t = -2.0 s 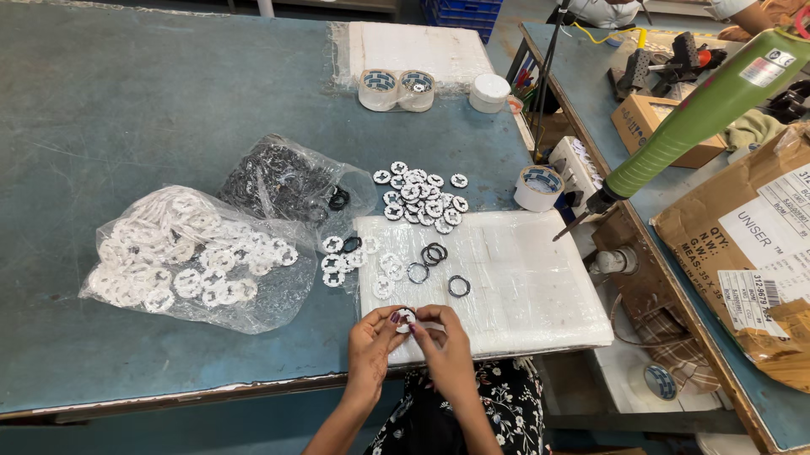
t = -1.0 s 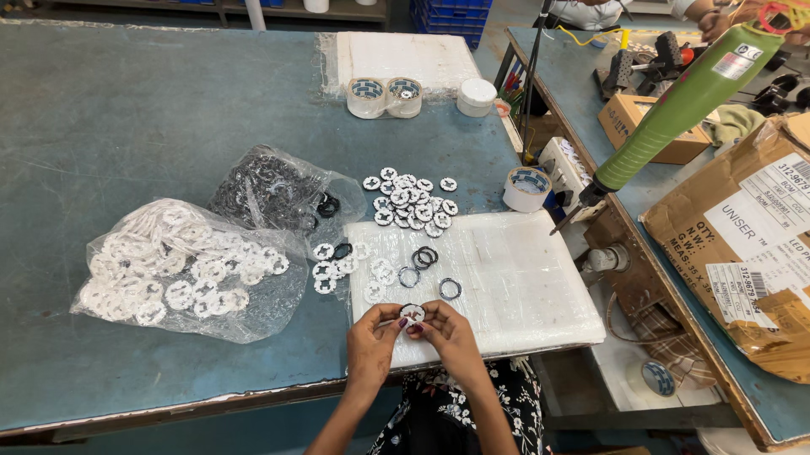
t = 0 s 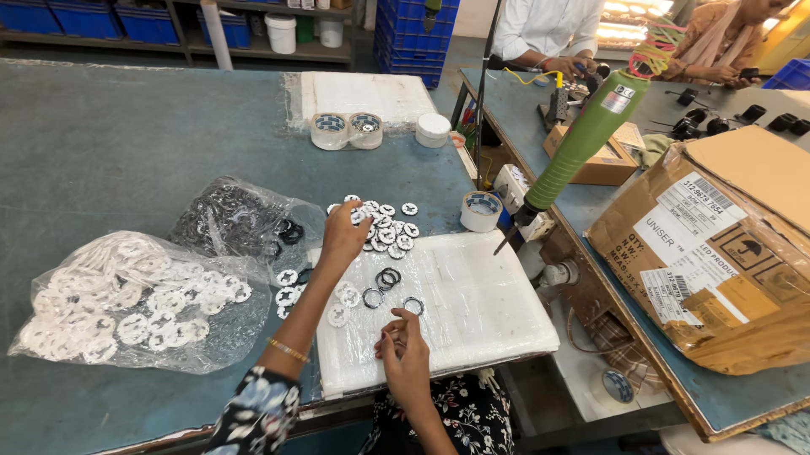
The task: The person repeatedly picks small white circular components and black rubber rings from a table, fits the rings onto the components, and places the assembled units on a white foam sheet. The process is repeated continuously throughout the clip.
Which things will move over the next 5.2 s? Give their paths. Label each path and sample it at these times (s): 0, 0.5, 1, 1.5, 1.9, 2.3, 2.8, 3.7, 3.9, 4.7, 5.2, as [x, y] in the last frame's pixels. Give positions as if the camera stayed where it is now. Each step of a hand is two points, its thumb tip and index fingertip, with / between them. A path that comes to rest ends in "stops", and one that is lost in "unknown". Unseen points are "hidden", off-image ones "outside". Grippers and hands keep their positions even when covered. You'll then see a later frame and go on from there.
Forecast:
black rubber ring: [373, 298] [373, 298] [386, 313] [369, 332] [312, 353] [300, 351] [355, 331] stops
white slotted plastic disc: [338, 315] [338, 315] [338, 315] [338, 315] [338, 315] [346, 316] [386, 327] [388, 328] [389, 329] [389, 330] [379, 345]
left hand: [375, 208]/[362, 190] outside outside [354, 331]/[369, 325] [309, 349]/[317, 335] [289, 342]/[303, 330] [348, 324]/[360, 313] [344, 326]/[357, 314] [344, 326]/[358, 312] [339, 322]/[361, 312] [347, 326]/[358, 310]
right hand: [386, 337]/[390, 313] [370, 319]/[376, 303] [385, 321]/[390, 315] [376, 346]/[375, 338] [344, 331]/[349, 302] [342, 332]/[350, 308] [393, 329]/[390, 320] [398, 348]/[384, 313] [386, 343]/[393, 314] [393, 348]/[386, 316] [380, 356]/[376, 340]

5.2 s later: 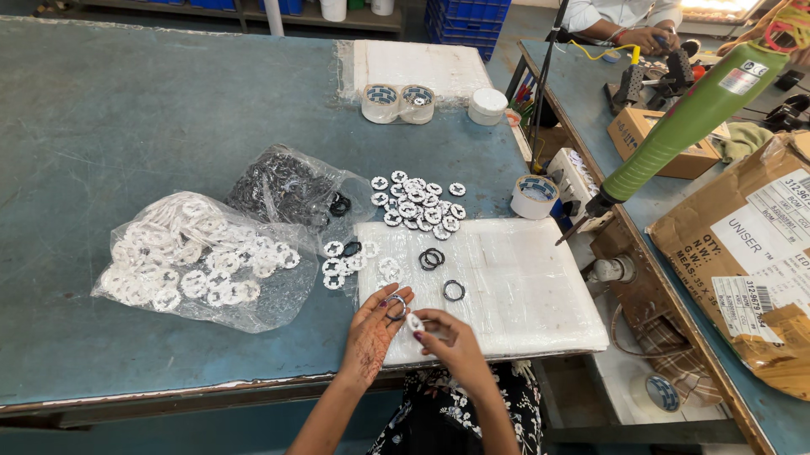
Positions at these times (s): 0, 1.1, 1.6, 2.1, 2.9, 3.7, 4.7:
black rubber ring: [395, 307] [399, 309] [396, 306] [404, 308] [407, 319] [403, 318] [413, 321]
white slotted plastic disc: [415, 324] [423, 304] [414, 311] [413, 304] [407, 317] [403, 317] [413, 320]
left hand: [385, 302]/[396, 287] [382, 299]/[402, 291] [387, 304]/[394, 288] [394, 306]/[409, 290] [393, 306]/[413, 297] [401, 314]/[410, 293] [404, 324]/[407, 317]
right hand: [415, 334]/[411, 318] [426, 312]/[425, 294] [416, 322]/[414, 304] [415, 317]/[412, 296] [402, 332]/[411, 308] [404, 334]/[412, 310] [422, 325]/[421, 318]

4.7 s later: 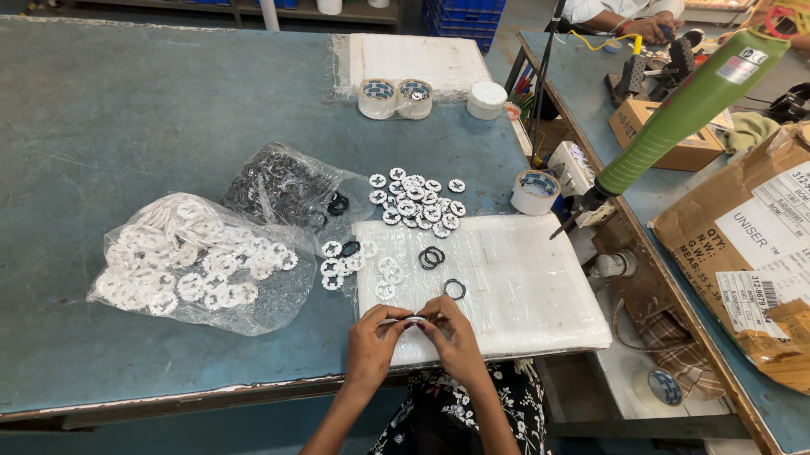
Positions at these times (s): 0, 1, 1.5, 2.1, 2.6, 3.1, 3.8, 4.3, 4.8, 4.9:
black rubber ring: [414, 320] [415, 324] [416, 324] [439, 222] [438, 236] stops
white slotted plastic disc: [414, 318] [415, 323] [416, 325] [439, 222] [438, 236] stops
black rubber ring: [428, 259] [428, 259] [428, 259] [428, 259] [428, 256] [397, 299] [371, 294] [385, 297] [399, 298] [392, 300]
white slotted plastic disc: [394, 274] [394, 274] [394, 274] [394, 274] [394, 274] [394, 274] [412, 274] [405, 300] [418, 284] [418, 286]
left hand: [405, 323]/[407, 316] [406, 322]/[408, 318] [405, 319]/[402, 315] [402, 307]/[399, 290] [404, 308]/[403, 293] [394, 300]/[395, 287] [347, 291]/[371, 279] [377, 292]/[383, 280] [405, 303]/[407, 289] [396, 302]/[398, 283]
right hand: [422, 324]/[422, 317] [423, 326]/[420, 318] [423, 321]/[426, 321] [433, 205]/[433, 196] [434, 256]/[436, 244] [407, 287]/[403, 290] [410, 285]/[411, 260] [407, 311]/[407, 289] [418, 291]/[420, 271] [422, 290]/[423, 268]

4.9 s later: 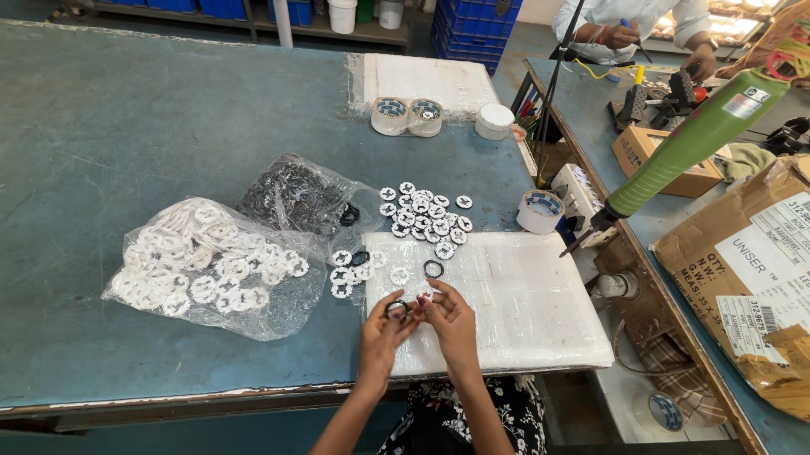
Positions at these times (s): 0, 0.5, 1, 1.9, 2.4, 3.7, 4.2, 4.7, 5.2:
black rubber ring: [396, 311] [394, 309] [407, 324] [403, 323] [405, 322] [420, 324] [420, 326] [417, 323] [414, 321]
white slotted plastic disc: [424, 298] [408, 306] [416, 304] [403, 321] [405, 321] [420, 323] [420, 326] [417, 325] [414, 323]
left hand: [400, 314]/[402, 295] [397, 310]/[401, 290] [385, 293]/[416, 304] [388, 306]/[415, 301] [391, 305]/[416, 301] [414, 327]/[417, 319] [412, 323]/[412, 321] [406, 325]/[405, 324] [408, 319]/[405, 317]
right hand: [426, 302]/[428, 281] [410, 316]/[407, 303] [422, 321]/[411, 295] [403, 339]/[399, 306] [408, 342]/[396, 307] [429, 329]/[426, 319] [431, 329]/[429, 324] [425, 327]/[425, 324] [419, 327]/[419, 319]

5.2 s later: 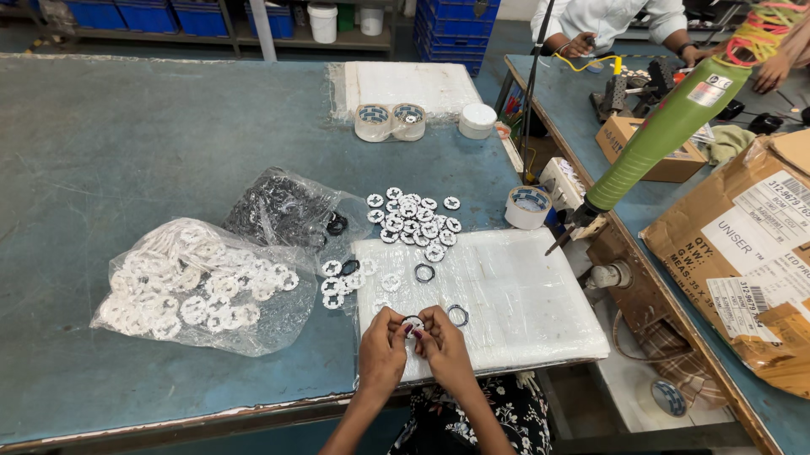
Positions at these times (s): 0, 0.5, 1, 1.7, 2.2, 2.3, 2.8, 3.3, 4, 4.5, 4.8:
black rubber ring: [411, 326] [433, 253] stops
white slotted plastic disc: [411, 327] [433, 253] stops
black rubber ring: [424, 273] [424, 273] [415, 284] [367, 317] [381, 325] [378, 324] [379, 324] [378, 324] [391, 332] [398, 334] [401, 334]
white slotted plastic disc: [391, 282] [391, 282] [391, 282] [393, 283] [410, 310] [410, 310] [412, 314] [414, 315] [417, 317] [408, 327] [402, 333]
left hand: [405, 324]/[402, 323] [399, 319]/[401, 306] [391, 318]/[389, 299] [363, 308]/[369, 297] [354, 311]/[384, 303] [353, 310]/[383, 304] [359, 314]/[382, 302] [359, 314]/[381, 302] [373, 310]/[403, 314] [384, 311]/[411, 317] [384, 313]/[407, 320]
right hand: [417, 332]/[416, 323] [431, 229]/[430, 222] [417, 290]/[418, 287] [398, 292]/[384, 277] [419, 328]/[400, 298] [414, 322]/[400, 297] [419, 329]/[401, 298] [414, 334]/[413, 301] [424, 326]/[411, 301] [417, 325]/[410, 318] [410, 327]/[399, 320]

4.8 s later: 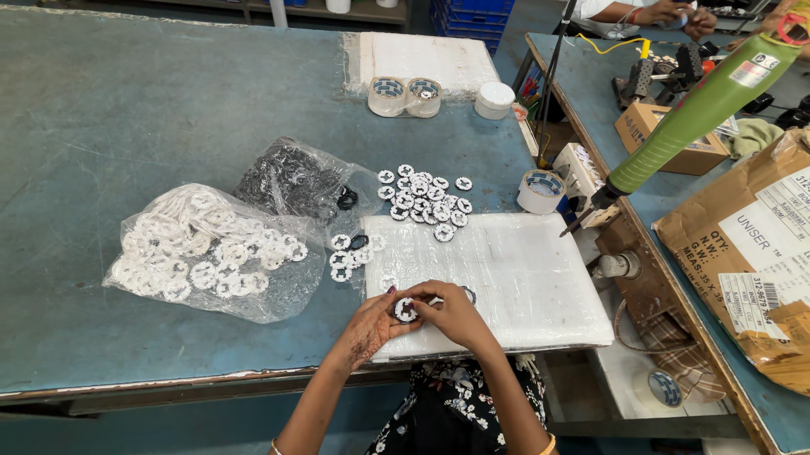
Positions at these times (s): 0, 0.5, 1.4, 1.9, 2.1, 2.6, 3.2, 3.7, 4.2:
black rubber ring: [405, 311] [403, 311] [398, 310] [403, 312] [406, 307] [409, 310] [412, 301] [436, 201] hidden
white slotted plastic disc: [406, 310] [403, 309] [398, 308] [403, 311] [406, 306] [409, 311] [412, 300] [436, 201] hidden
left hand: [389, 289]/[411, 298] [391, 293]/[409, 300] [395, 313]/[399, 282] [398, 314]/[406, 289] [402, 310]/[407, 296] [403, 308]/[406, 305] [406, 307]/[405, 296] [403, 307]/[405, 287] [397, 307]/[400, 292]
right hand: [414, 305]/[403, 297] [408, 304]/[405, 299] [411, 308]/[406, 299] [412, 314]/[409, 307] [413, 310]/[410, 305] [419, 311]/[420, 312] [417, 292]/[416, 296] [433, 189]/[431, 180] [457, 318]/[462, 287]

